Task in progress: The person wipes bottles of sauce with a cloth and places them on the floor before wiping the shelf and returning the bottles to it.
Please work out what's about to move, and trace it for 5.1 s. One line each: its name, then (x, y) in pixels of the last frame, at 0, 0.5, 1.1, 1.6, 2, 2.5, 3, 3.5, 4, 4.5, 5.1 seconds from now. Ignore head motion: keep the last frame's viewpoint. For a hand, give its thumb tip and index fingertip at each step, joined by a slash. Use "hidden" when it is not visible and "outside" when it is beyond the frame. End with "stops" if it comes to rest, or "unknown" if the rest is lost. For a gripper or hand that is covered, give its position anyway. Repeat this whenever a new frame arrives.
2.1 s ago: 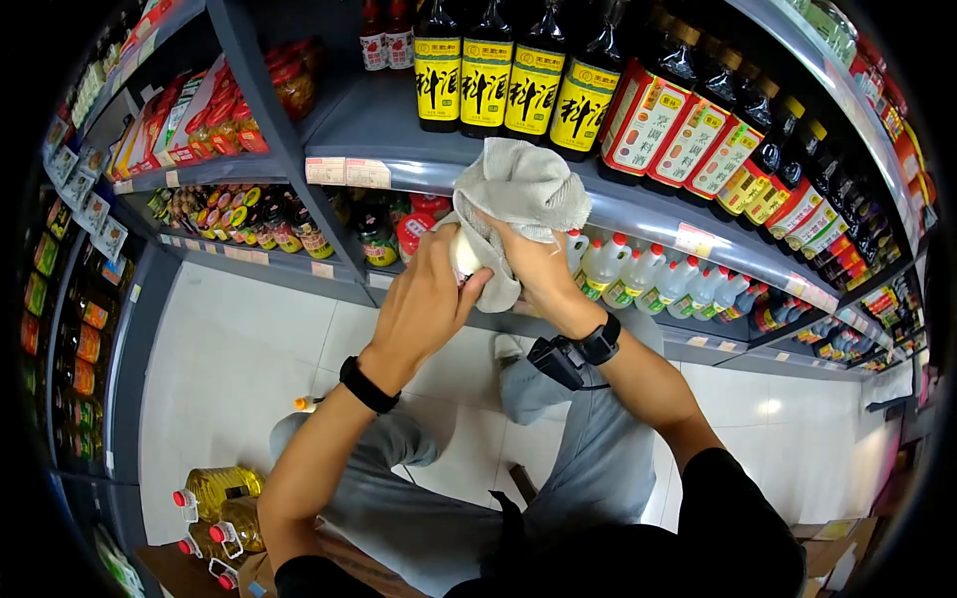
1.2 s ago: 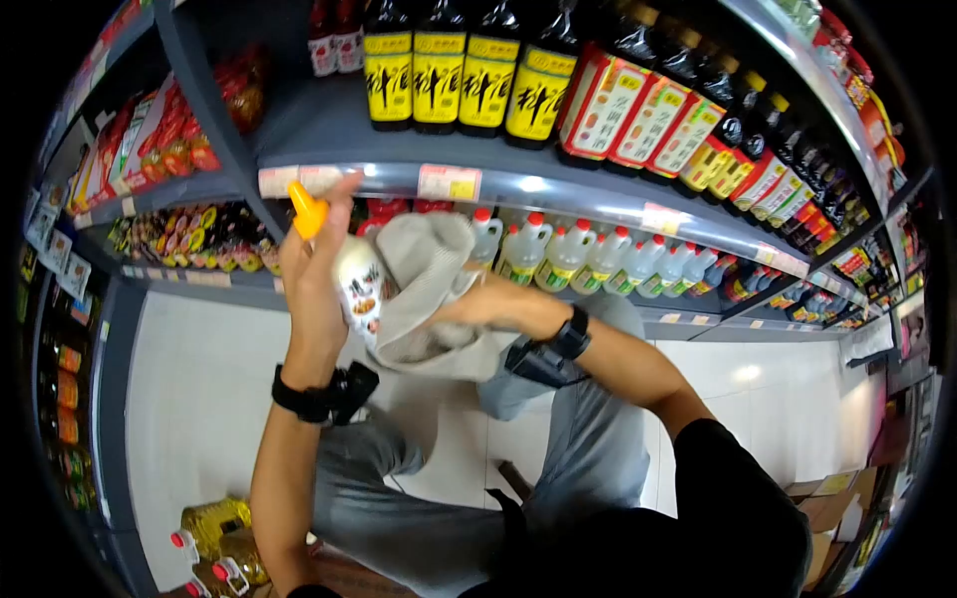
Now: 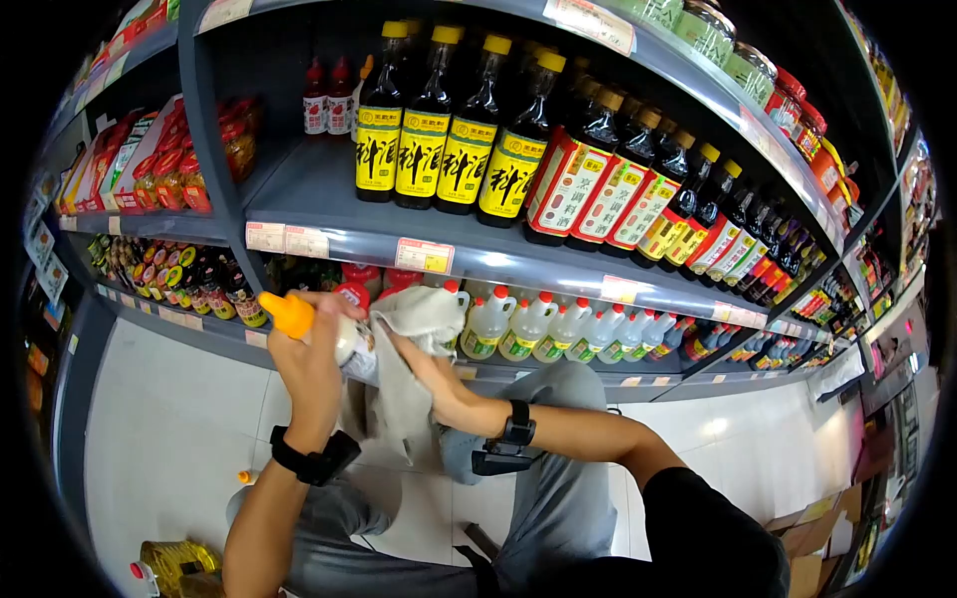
grey cleaning cloth: (407, 356) (375, 359) (401, 329) (416, 325) (420, 309) (433, 311) (418, 321) (416, 313) (405, 330) (408, 326) (407, 336)
white sauce bottle with orange cap: (332, 335) (322, 337) (365, 347) (342, 334) (170, 319) (201, 518) (347, 575) (325, 575) (312, 571) (288, 572) (286, 568)
left hand: (327, 297)/(331, 305) (311, 295)/(319, 306) (387, 329)/(373, 330) (358, 308)/(345, 311) (144, 288)/(149, 284) (178, 498)/(183, 504) (351, 564)/(341, 564) (330, 566)/(316, 559) (307, 568)/(297, 565) (283, 559)/(273, 562) (321, 553)/(312, 560)
right hand: (389, 325)/(377, 329) (393, 361)/(380, 296) (378, 349)/(372, 306) (392, 332)/(382, 308) (405, 312)/(400, 287) (419, 311)/(420, 281) (403, 321)/(407, 291) (400, 308)/(401, 283) (398, 315)/(400, 292) (405, 321)/(412, 296) (402, 334)/(407, 305)

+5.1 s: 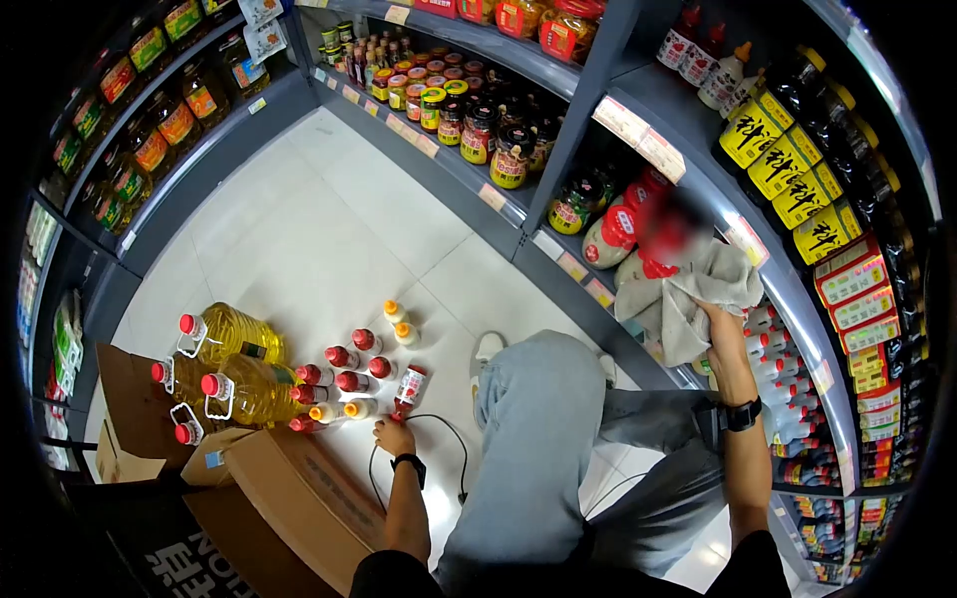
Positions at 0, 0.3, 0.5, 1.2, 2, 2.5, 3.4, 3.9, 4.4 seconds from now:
grey cleaning cloth: (691, 296) (682, 299) (679, 297) (687, 295) (740, 300) (738, 292) (711, 288) (748, 287) (764, 317)
white sauce bottle with orange cap: (724, 78) (724, 78) (724, 78) (724, 78) hidden hidden hidden (704, 58) (743, 256)
left hand: (401, 415)/(385, 415) (407, 418)/(393, 414) (407, 415)/(396, 414) (410, 373)/(395, 368) (593, 292)/(596, 289) (755, 42)/(749, 30) (737, 53)/(731, 44) (755, 25)/(725, 8) (801, 256)/(794, 239)
right hand: (695, 292)/(703, 270) (686, 299)/(695, 274) (686, 294)/(694, 272) (687, 298)/(696, 272) (734, 296)/(742, 263) (724, 308)/(737, 273) (697, 304)/(709, 260) (741, 283)/(761, 247) (760, 321)/(753, 273)

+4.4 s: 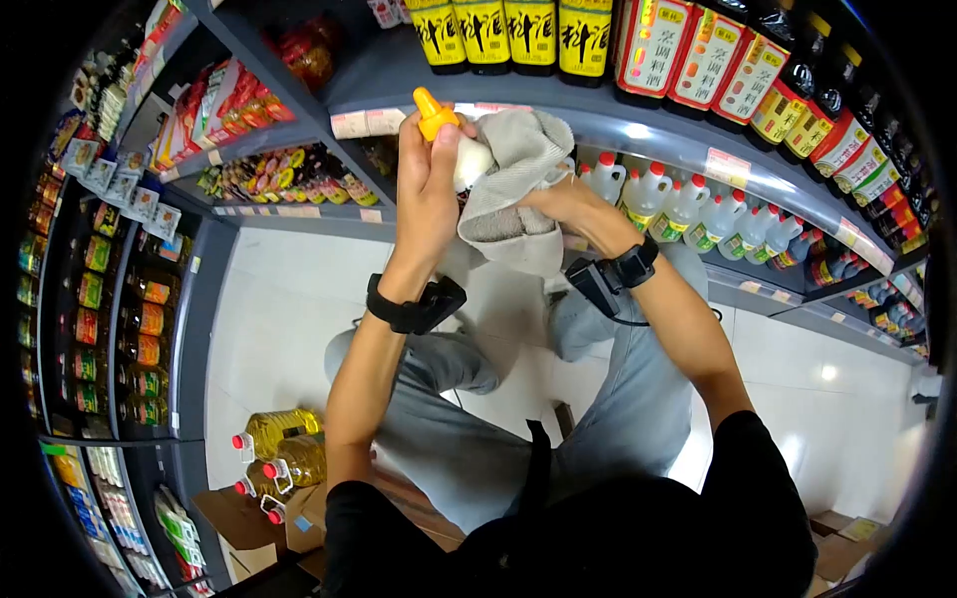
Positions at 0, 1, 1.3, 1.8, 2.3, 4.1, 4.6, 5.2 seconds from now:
grey cleaning cloth: (516, 182) (491, 190) (534, 139) (528, 163) (539, 141) hidden (524, 179) (525, 184)
white sauce bottle with orange cap: (461, 149) (369, 157) (430, 161) (468, 181) (458, 206) hidden (380, 415) (389, 358)
left hand: (448, 121)/(450, 107) (438, 176)/(394, 134) (478, 210)/(419, 147) (502, 228)/(461, 164) (492, 238)/(463, 170) unknown
right hand: (487, 199)/(483, 153) (463, 178)/(458, 163) (492, 162)/(494, 127) (486, 161)/(500, 125) (532, 138)/(513, 123) unknown

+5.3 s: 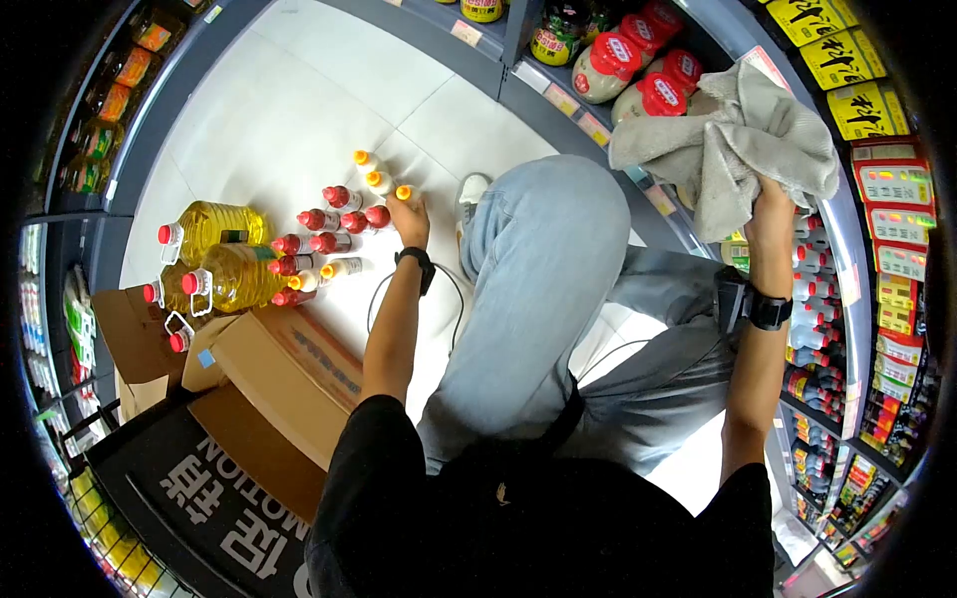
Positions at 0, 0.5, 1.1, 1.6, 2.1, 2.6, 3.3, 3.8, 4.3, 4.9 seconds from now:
grey cleaning cloth: (733, 142) (749, 140) (726, 153) (776, 165) (777, 174) (796, 150) (796, 127) (855, 176) (836, 168) (803, 154)
red sauce squeeze bottle: hidden hidden hidden hidden hidden hidden hidden (773, 70) (734, 178) (744, 130)
right hand: (752, 147)/(749, 126) (751, 150)/(749, 127) (721, 160)/(738, 130) (766, 161)/(789, 125) (763, 166)/(793, 127) (781, 149)/(815, 121) (777, 122)/(804, 99) (858, 170)/(851, 137) (826, 159)/(828, 126) (784, 132)/(804, 107)

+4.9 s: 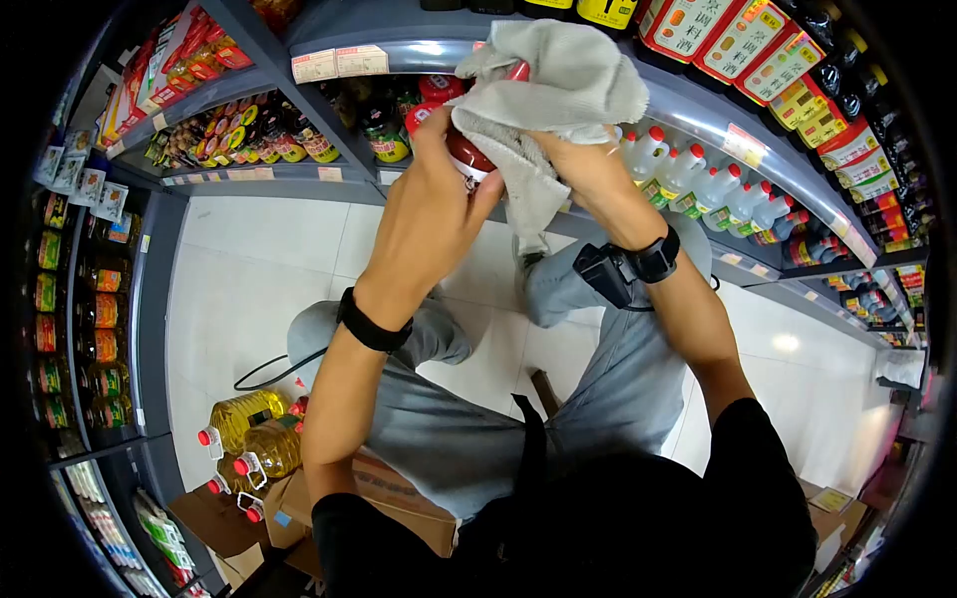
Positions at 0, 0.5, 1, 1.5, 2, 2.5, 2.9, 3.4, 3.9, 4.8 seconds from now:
grey cleaning cloth: (546, 108) (577, 94) (539, 136) (507, 170) (503, 152) (464, 168) (554, 131) (534, 144) (539, 148) (530, 146)
red sauce squeeze bottle: (478, 147) (498, 119) (471, 81) (439, 152) (381, 136) (366, 150) (213, 277) (328, 290) (352, 304) (342, 358)
left hand: (498, 172)/(456, 108) (519, 168)/(464, 102) (475, 138)/(438, 83) (453, 85)/(469, 77) (331, 97)/(368, 88) (339, 103)/(351, 103) (211, 251)/(203, 233) (324, 274)/(313, 275) (345, 295)/(341, 294) (280, 65)/(310, 46)
right hand: (502, 117)/(521, 64) (536, 86)/(534, 55) (487, 133)/(489, 91) (469, 193)/(462, 151) (478, 170)/(489, 119) (465, 205)/(460, 131) (543, 128)/(558, 71) (544, 152)/(552, 97) (567, 170)/(566, 116) (517, 158)/(522, 74)

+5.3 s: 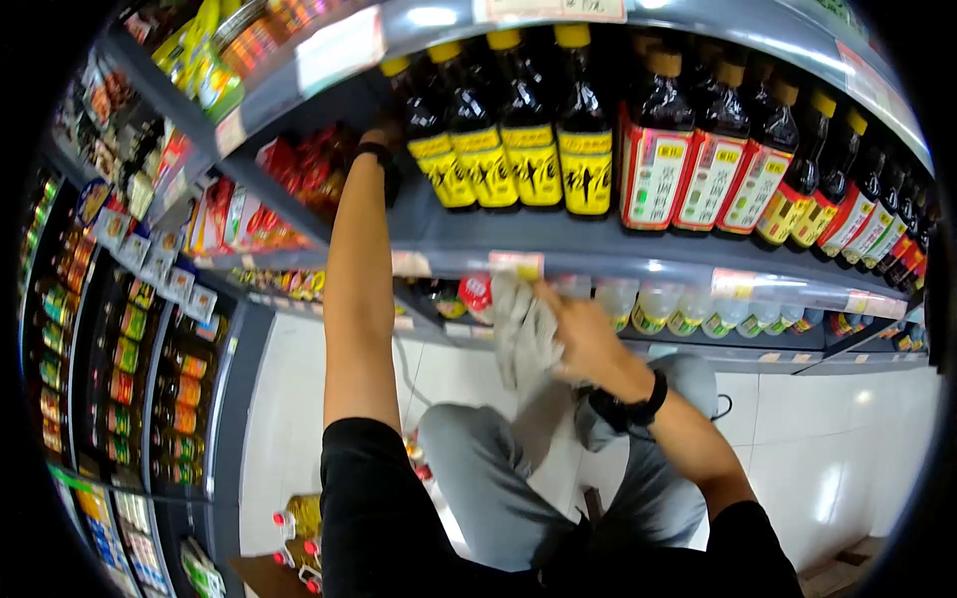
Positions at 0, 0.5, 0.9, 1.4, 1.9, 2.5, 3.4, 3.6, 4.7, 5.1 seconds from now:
grey cleaning cloth: (523, 332) (503, 345) (580, 276) (577, 301) (554, 314) (557, 319) (546, 354) (537, 362) (525, 347) (564, 327)
red sauce squeeze bottle: (369, 164) (369, 136) (458, 334) (515, 409) (510, 362) (507, 348) (500, 355) (476, 369) (321, 443) (285, 457)
left hand: (410, 106)/(397, 100) (380, 123)/(361, 119) (483, 328)/(453, 287) (536, 406)/(540, 355) (533, 373)/(496, 323) (523, 350)/(486, 312) (522, 325)/(508, 309) (461, 326)/(465, 302) (301, 337)/(323, 340) (227, 470)/(236, 447)
right hand: (544, 341)/(535, 281) (516, 349)/(511, 300) (560, 295)/(565, 261) (562, 309)/(555, 273) (528, 325)/(537, 279) (521, 331)/(526, 292) (523, 377)/(519, 336) (519, 382)/(514, 338) (528, 348)/(516, 311) (560, 324)/(568, 284)

